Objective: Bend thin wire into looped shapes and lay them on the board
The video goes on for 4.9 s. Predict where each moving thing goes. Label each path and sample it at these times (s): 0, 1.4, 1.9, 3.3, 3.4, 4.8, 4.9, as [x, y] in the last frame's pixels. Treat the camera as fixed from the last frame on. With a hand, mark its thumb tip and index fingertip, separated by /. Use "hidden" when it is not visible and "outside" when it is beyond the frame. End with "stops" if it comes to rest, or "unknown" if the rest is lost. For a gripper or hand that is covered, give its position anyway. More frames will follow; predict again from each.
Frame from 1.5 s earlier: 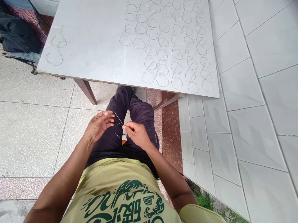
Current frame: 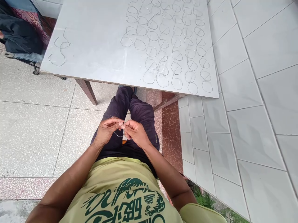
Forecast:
thin looped wire: [118, 128] [123, 123] [124, 124] [124, 130] [125, 130] [123, 131] [123, 131]
left hand: [122, 125]/[122, 123] [121, 126]/[123, 123] [121, 128]/[125, 123] [123, 128]/[125, 128] [123, 128]/[125, 128] [121, 130]/[124, 132] [121, 130]/[125, 131]

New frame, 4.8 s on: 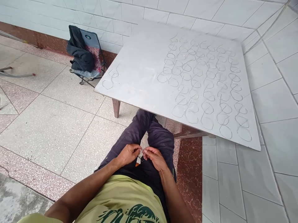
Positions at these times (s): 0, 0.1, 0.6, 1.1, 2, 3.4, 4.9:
thin looped wire: [142, 152] [142, 153] [142, 153] [142, 151] [143, 145] [144, 150] [142, 147]
left hand: [140, 151]/[142, 154] [140, 151]/[143, 153] [141, 151]/[143, 154] [143, 149]/[143, 151] [139, 142]/[139, 140] [147, 151]/[144, 153] [143, 147]/[141, 150]
right hand: [144, 151]/[143, 153] [144, 151]/[143, 153] [145, 151]/[143, 153] [146, 150]/[143, 153] [143, 148]/[142, 152] [148, 143]/[145, 142] [147, 147]/[142, 146]

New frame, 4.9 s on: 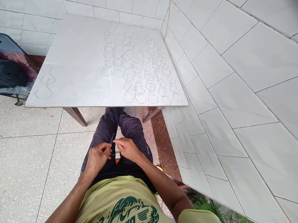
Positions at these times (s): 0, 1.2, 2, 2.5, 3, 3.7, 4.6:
thin looped wire: [113, 145] [117, 74] [119, 85] stops
thin looped wire: [45, 90] [45, 90] [45, 90] [42, 90] [45, 105] [47, 108] [106, 128]
left hand: [112, 145]/[112, 149] [116, 82]/[114, 83] [104, 92]/[105, 85] [48, 90]/[40, 93] [55, 108]/[53, 103] [47, 111]/[55, 110] [95, 132]/[94, 131]
right hand: [116, 143]/[111, 144] [121, 145]/[121, 150] [121, 146]/[120, 150] [120, 147]/[119, 151] [120, 147]/[120, 151] [120, 147]/[119, 152] [118, 125]/[114, 123]

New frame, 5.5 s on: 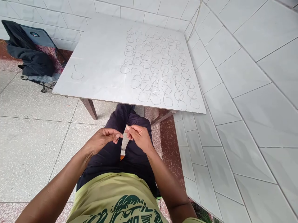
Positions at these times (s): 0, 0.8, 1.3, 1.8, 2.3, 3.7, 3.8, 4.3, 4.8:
thin looped wire: [124, 132] [124, 129] [119, 132] [119, 136] [121, 138] [125, 141] [125, 141] [121, 144] [122, 133]
left hand: [120, 135]/[122, 136] [117, 135]/[120, 136] [118, 133]/[119, 133] [118, 132]/[119, 132] [121, 137]/[123, 140] [122, 141]/[125, 143] [122, 140]/[125, 141] [123, 139]/[124, 143] [118, 137]/[120, 138]
right hand: [127, 127]/[125, 133] [132, 127]/[125, 126] [123, 133]/[121, 135] [123, 134]/[119, 137] [124, 136]/[123, 141] [128, 132]/[126, 137] [127, 131]/[126, 136] [124, 138]/[125, 137] [128, 133]/[124, 134]

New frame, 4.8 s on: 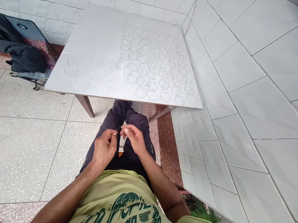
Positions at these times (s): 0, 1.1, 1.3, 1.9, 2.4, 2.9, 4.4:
thin looped wire: [120, 129] [123, 139] [123, 139] [120, 142] [122, 146] [122, 146] [121, 135]
left hand: [116, 134]/[117, 136] [120, 139]/[122, 140] [120, 138]/[122, 139] [117, 140]/[121, 141] [121, 142]/[122, 147] [121, 143]/[122, 147] [120, 137]/[121, 138]
right hand: [125, 130]/[122, 131] [123, 136]/[121, 141] [123, 135]/[122, 140] [121, 136]/[122, 143] [124, 136]/[122, 136] [124, 133]/[122, 132] [124, 135]/[123, 138]

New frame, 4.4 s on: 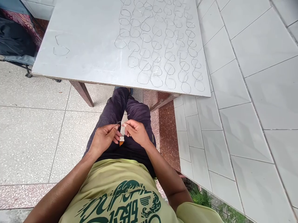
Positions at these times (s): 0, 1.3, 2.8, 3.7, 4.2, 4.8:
thin looped wire: [121, 125] [120, 124] [123, 130] [117, 118] [115, 118] [111, 54]
left hand: [120, 127]/[121, 127] [116, 126]/[118, 125] [121, 129]/[123, 132] [118, 121]/[120, 122] [114, 121]/[115, 122] [108, 59]/[108, 63]
right hand: [124, 124]/[123, 128] [123, 127]/[119, 127] [123, 122]/[122, 120] [125, 121]/[125, 127] [124, 118]/[123, 125] [124, 125]/[123, 129]

